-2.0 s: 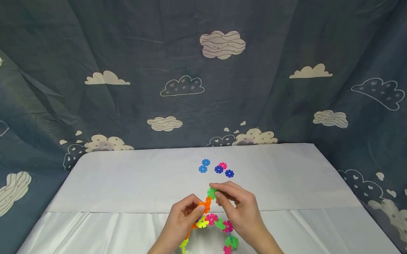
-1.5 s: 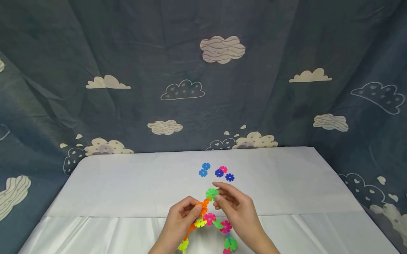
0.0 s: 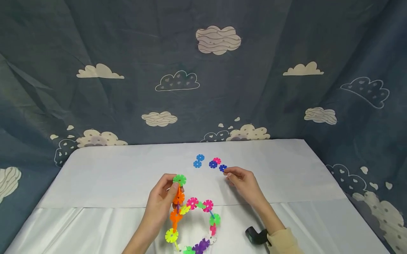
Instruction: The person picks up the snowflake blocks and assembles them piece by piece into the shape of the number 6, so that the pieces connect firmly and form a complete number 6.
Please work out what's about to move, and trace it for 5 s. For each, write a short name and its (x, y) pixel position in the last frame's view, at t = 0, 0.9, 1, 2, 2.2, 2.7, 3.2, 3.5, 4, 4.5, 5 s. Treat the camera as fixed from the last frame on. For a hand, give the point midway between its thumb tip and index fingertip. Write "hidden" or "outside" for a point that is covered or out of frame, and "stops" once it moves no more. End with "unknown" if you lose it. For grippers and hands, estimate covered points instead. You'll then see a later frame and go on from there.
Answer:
multicolored snowflake block assembly: (189, 214) (184, 206) (187, 208) (191, 212) (193, 212) (199, 222) (200, 226) stops
dark blue snowflake block: (223, 168) (225, 173) (224, 174) (218, 181) (215, 181) (209, 181) (206, 181) (206, 183) stops
left hand: (187, 181) (187, 181) (189, 182) (186, 177) (189, 178) (199, 185) (204, 189) stops
right hand: (231, 173) (229, 170) (229, 172) (224, 178) (221, 179) (216, 181) (214, 182) (214, 184) (212, 187) stops

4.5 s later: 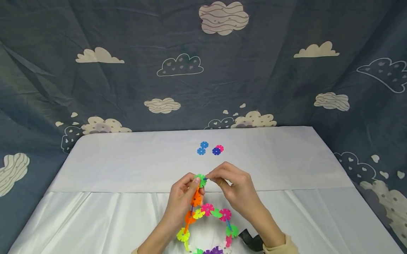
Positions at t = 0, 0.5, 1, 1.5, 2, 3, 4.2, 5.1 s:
multicolored snowflake block assembly: (203, 217) (201, 217) (201, 218) (200, 217) (197, 213) stops
dark blue snowflake block: (206, 179) (208, 176) (207, 180) (205, 178) (201, 173) (198, 168) (206, 171) (208, 175)
dark blue snowflake block: (216, 151) (216, 151) (216, 151) (216, 151) (216, 151) (216, 150) (223, 170) (215, 171)
left hand: (209, 181) (207, 181) (207, 183) (206, 183) (202, 178) (198, 174) (205, 176) (206, 180)
right hand: (216, 179) (216, 177) (215, 180) (212, 179) (224, 166) (221, 150) (229, 167) (219, 171)

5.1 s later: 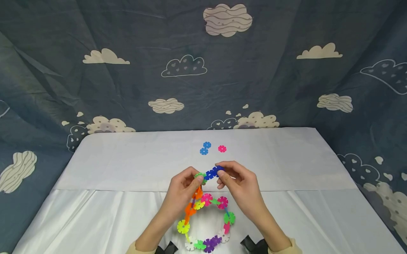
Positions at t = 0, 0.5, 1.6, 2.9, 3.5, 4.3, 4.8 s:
multicolored snowflake block assembly: (202, 210) (200, 208) (192, 210) (193, 210) (194, 214) (192, 213) (191, 213)
dark blue snowflake block: (211, 174) (203, 172) (184, 174) hidden hidden (184, 178) (182, 177)
dark blue snowflake block: (218, 171) (210, 168) (188, 166) stops
pink snowflake block: (222, 148) (222, 148) (222, 149) (198, 163) (197, 165) stops
left hand: (209, 179) (203, 173) (194, 167) stops
right hand: (222, 171) (229, 165) (227, 149) (207, 166) stops

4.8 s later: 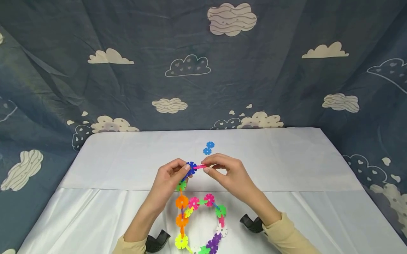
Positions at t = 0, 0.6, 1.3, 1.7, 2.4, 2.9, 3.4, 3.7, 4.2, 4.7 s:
pink snowflake block: (200, 167) (200, 169) (199, 169) (199, 172) (201, 171) (201, 173) (202, 174) (201, 175) (201, 175) (198, 172)
light blue snowflake block: (210, 145) (210, 145) (212, 145) (217, 149) (217, 168) (213, 172) (212, 172) (212, 172) (211, 172) (207, 170)
left hand: (197, 168) (197, 168) (196, 168) (197, 171) (200, 170) (200, 172) (201, 174) (201, 175) (201, 174) (198, 170)
right hand: (209, 167) (224, 143) (217, 145) (223, 147) (222, 167) (218, 172) (216, 173) (216, 173) (215, 173) (218, 154)

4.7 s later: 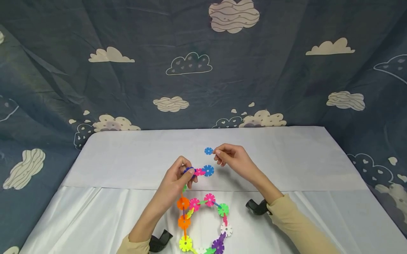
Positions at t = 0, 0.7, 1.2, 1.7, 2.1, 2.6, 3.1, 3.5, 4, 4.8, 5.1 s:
dark blue snowflake block: (189, 171) (190, 171) (190, 171) (191, 172) (192, 174) (192, 175) (191, 175) (192, 176) (191, 176) (190, 180) (189, 181)
light blue snowflake block: (209, 151) (209, 150) (213, 156) (220, 165) (218, 168) (219, 169) (218, 169) (218, 171) (217, 172) (214, 170) (212, 171)
right hand: (219, 154) (213, 151) (218, 155) (226, 165) (225, 170) (226, 171) (225, 170) (224, 173) (222, 174) (220, 173) (218, 173)

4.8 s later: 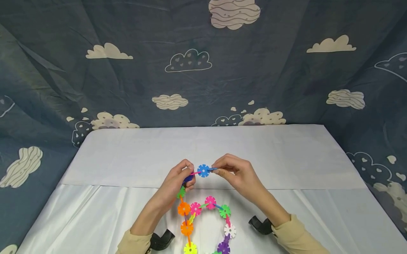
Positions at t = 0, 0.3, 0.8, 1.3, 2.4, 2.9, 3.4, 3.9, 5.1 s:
multicolored snowflake block assembly: (196, 216) (197, 217) (200, 217) (200, 217) (202, 216) (203, 217) (204, 217) (205, 217) (209, 211)
dark blue snowflake block: (184, 185) (185, 185) hidden hidden hidden hidden hidden hidden (196, 178)
dark blue snowflake block: (189, 179) (188, 180) (190, 181) (190, 182) (188, 177) (188, 179) (188, 179) (188, 179) (200, 171)
pink snowflake block: (195, 173) (194, 174) (195, 177) (195, 178) (196, 174) hidden hidden hidden (207, 169)
light blue snowflake block: (203, 171) (203, 171) (204, 174) (204, 176) (205, 174) (205, 176) (204, 177) (204, 178) (214, 168)
light blue snowflake block: (214, 169) (212, 170) (213, 172) (214, 174) (214, 173) (213, 174) (213, 175) (212, 176) (223, 167)
left hand: (199, 170) (198, 171) (199, 172) (201, 173) (212, 171) (211, 173) (211, 174) (211, 174) (206, 175)
right hand: (219, 171) (217, 172) (220, 174) (220, 176) (221, 174) (220, 176) (219, 177) (217, 177) (233, 190)

